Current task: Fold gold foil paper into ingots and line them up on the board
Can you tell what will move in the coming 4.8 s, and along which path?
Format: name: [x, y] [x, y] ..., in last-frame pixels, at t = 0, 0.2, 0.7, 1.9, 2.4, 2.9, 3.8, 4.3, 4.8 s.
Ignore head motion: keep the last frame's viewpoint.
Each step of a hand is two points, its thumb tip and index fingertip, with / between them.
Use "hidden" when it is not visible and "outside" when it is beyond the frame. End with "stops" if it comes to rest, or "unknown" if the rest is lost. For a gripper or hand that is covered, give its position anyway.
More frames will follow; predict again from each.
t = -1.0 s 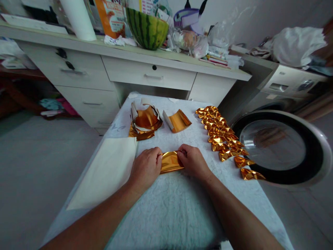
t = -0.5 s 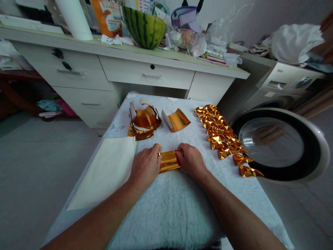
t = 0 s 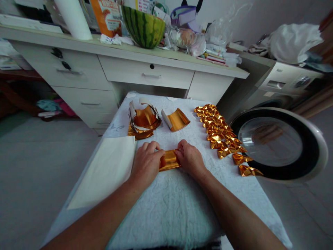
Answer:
left hand: [159, 156]/[164, 158] [160, 158]/[166, 160] [166, 162]/[165, 160] [160, 169]/[166, 159] [157, 170]/[166, 160] stops
right hand: [178, 151]/[178, 150] [178, 151]/[178, 149] [177, 152]/[174, 154] [165, 168]/[168, 156] [162, 170]/[168, 155] [168, 170]/[167, 152] [177, 167]/[166, 144] [179, 168]/[173, 141] [186, 164]/[178, 139]

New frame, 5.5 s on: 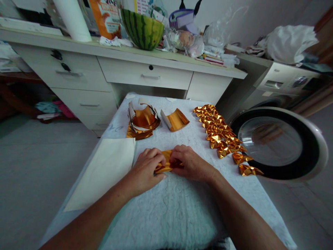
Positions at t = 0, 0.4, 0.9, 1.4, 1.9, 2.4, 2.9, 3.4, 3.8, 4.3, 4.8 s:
left hand: [163, 173]/[164, 168] [165, 166]/[164, 170] [159, 166]/[163, 169] [162, 165]/[160, 168] [162, 162]/[158, 167] [162, 161]/[156, 166] [160, 161]/[155, 165] [158, 162]/[156, 163] [157, 162]/[158, 160] [165, 170]/[168, 168] [161, 170]/[165, 171]
right hand: [173, 169]/[173, 166] [177, 167]/[171, 168] [178, 164]/[173, 168] [175, 161]/[175, 166] [176, 159]/[177, 164] [178, 159]/[180, 162] [178, 160]/[181, 162] [178, 160]/[181, 163] [178, 160]/[181, 162] [178, 160]/[180, 158] [176, 160]/[173, 161]

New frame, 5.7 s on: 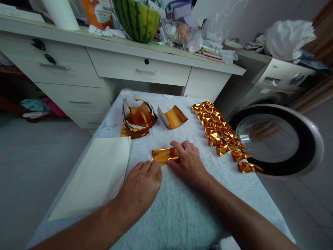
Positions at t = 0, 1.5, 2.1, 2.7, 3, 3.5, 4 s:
gold foil sheet with white backing: [165, 156] [167, 156] [167, 158] [169, 160] [168, 157] [169, 164] [172, 154]
left hand: [151, 174]/[157, 173] [150, 175]/[157, 171] [155, 169]/[156, 168] [158, 163]/[162, 147] [160, 158]/[161, 150] [158, 156]/[158, 147] [155, 156]/[156, 147]
right hand: [169, 160]/[170, 144] [170, 162]/[171, 145] [174, 161]/[175, 155] [178, 162]/[180, 160] [178, 158]/[178, 158] [178, 155]/[181, 154] [182, 148]/[187, 148]

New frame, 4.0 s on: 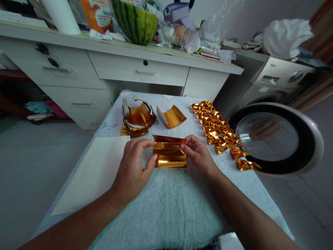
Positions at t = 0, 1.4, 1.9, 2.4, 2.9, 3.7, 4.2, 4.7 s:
gold foil sheet with white backing: [170, 152] [155, 156] [166, 151] [165, 155] [166, 158] [167, 159] stops
left hand: [154, 153]/[154, 145] [153, 153]/[156, 154] [155, 152]/[156, 153] [153, 153]/[150, 140] [155, 158]/[158, 158] [159, 163]/[168, 158] stops
right hand: [180, 145]/[185, 146] [173, 156]/[169, 148] [177, 147]/[174, 146] [176, 151]/[178, 136] [175, 153]/[175, 152] [182, 155]/[173, 153] [182, 161]/[171, 157] [176, 172]/[173, 170]

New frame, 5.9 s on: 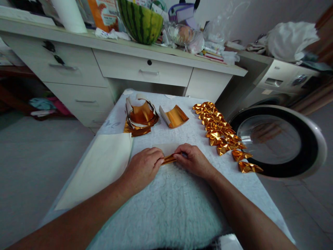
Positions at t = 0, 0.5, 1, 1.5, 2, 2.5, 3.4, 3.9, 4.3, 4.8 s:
right hand: [175, 156]/[174, 159] [175, 154]/[175, 156] [176, 153]/[177, 147] [175, 154]/[180, 149] [176, 153]/[179, 152] [177, 155]/[180, 153] [173, 155]/[176, 157] stops

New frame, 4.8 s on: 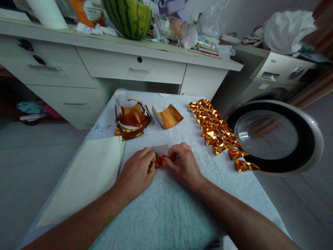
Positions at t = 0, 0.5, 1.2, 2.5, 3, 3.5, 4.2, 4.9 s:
left hand: [151, 164]/[153, 167] [151, 164]/[153, 167] [151, 164]/[153, 168] [153, 161]/[153, 166] [152, 159]/[149, 164] [149, 159]/[146, 164] [154, 162]/[155, 164] [147, 166]/[155, 164]
right hand: [166, 158]/[170, 161] [166, 158]/[170, 161] [165, 157]/[170, 160] [169, 155]/[173, 157] [171, 155]/[172, 147] [173, 155]/[173, 146] [165, 158]/[165, 159] [160, 162]/[164, 153]

